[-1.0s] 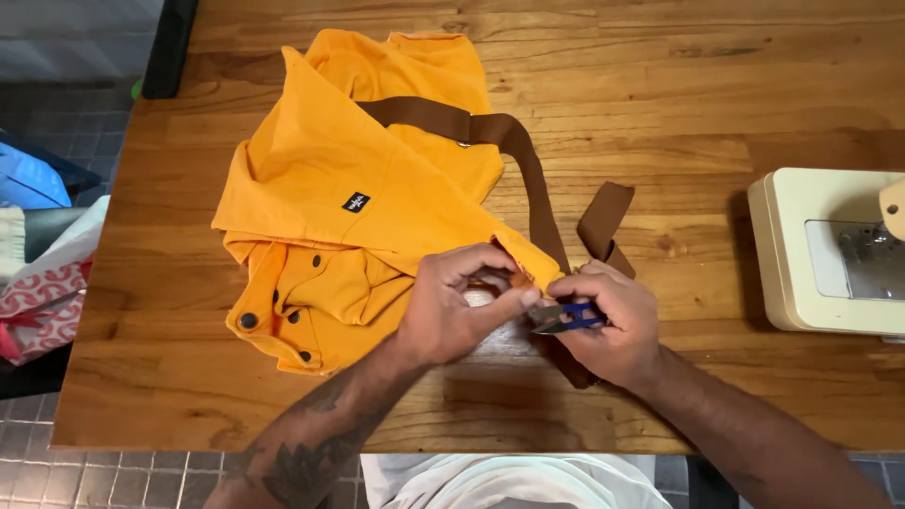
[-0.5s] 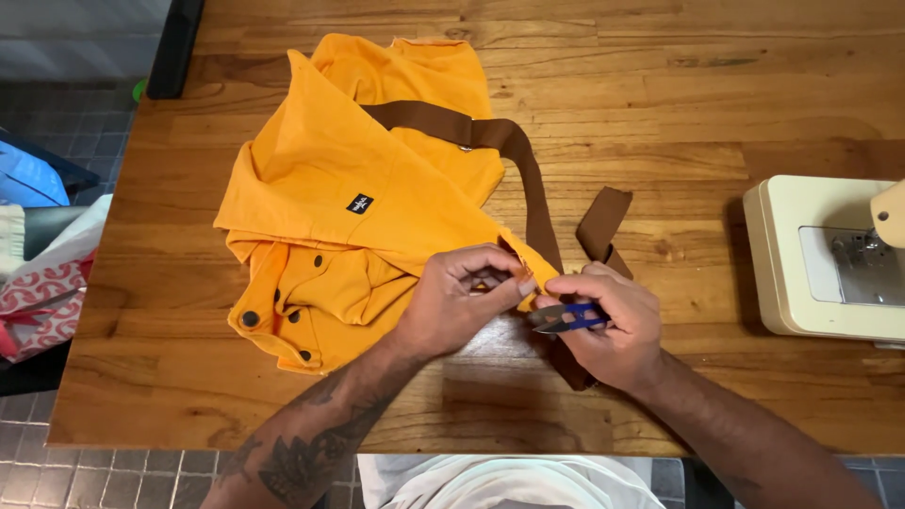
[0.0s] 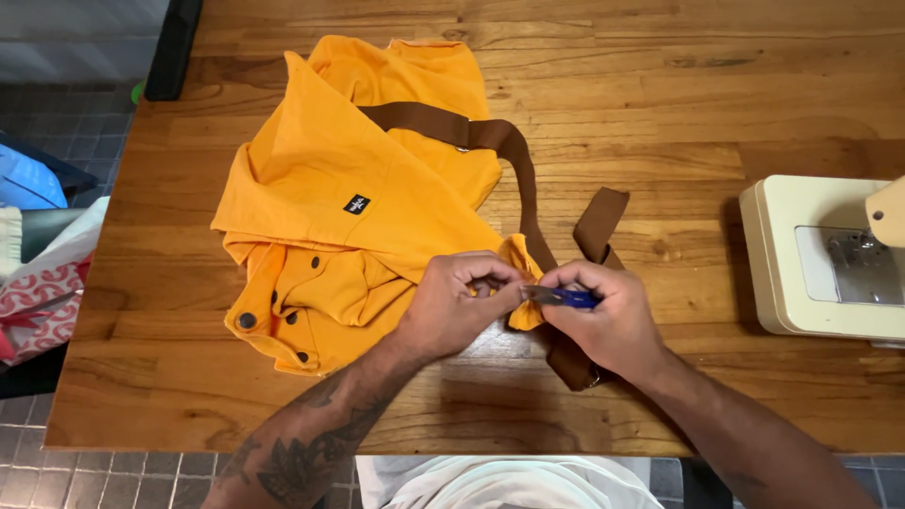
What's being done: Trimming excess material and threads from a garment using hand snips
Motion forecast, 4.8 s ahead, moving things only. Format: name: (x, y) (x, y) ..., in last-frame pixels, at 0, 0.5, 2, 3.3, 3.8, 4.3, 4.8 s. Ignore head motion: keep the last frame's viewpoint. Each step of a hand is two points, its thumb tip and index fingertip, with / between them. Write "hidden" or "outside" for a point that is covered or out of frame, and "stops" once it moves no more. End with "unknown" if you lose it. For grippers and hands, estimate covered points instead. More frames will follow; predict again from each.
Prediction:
blue-handled thread snips: (561, 297) (562, 272) (539, 306) (550, 310) stops
left hand: (524, 289)/(524, 289) (530, 290)/(532, 283) (515, 269)/(515, 270) (518, 278)/(508, 285) stops
right hand: (536, 306)/(538, 286) (531, 283)/(531, 284) (527, 304)/(535, 306) (538, 315)/(544, 311) stops

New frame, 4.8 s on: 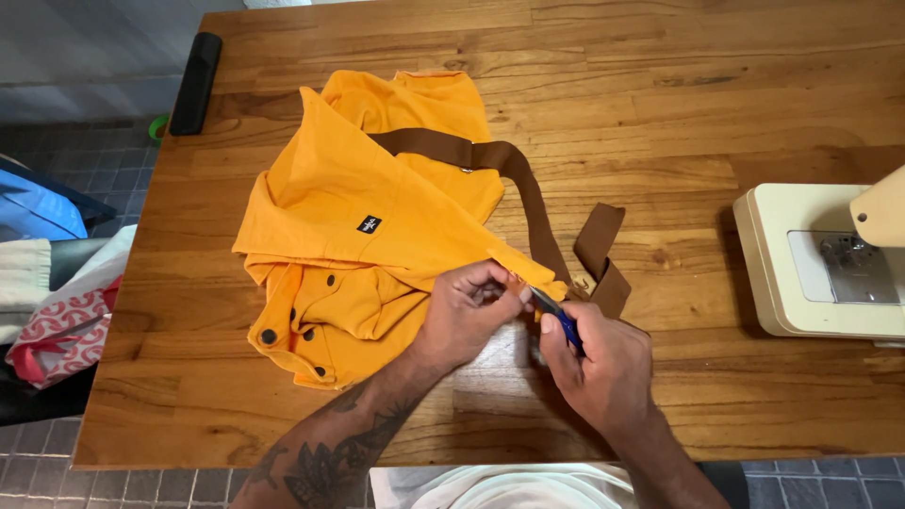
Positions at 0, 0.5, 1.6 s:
blue-handled thread snips: (560, 317) (581, 297) (572, 278)
left hand: (529, 291)/(521, 296) (540, 296)/(535, 295) (541, 306)/(536, 300)
right hand: (549, 320)/(555, 320) (551, 296)/(561, 288) (543, 297)/(546, 293)

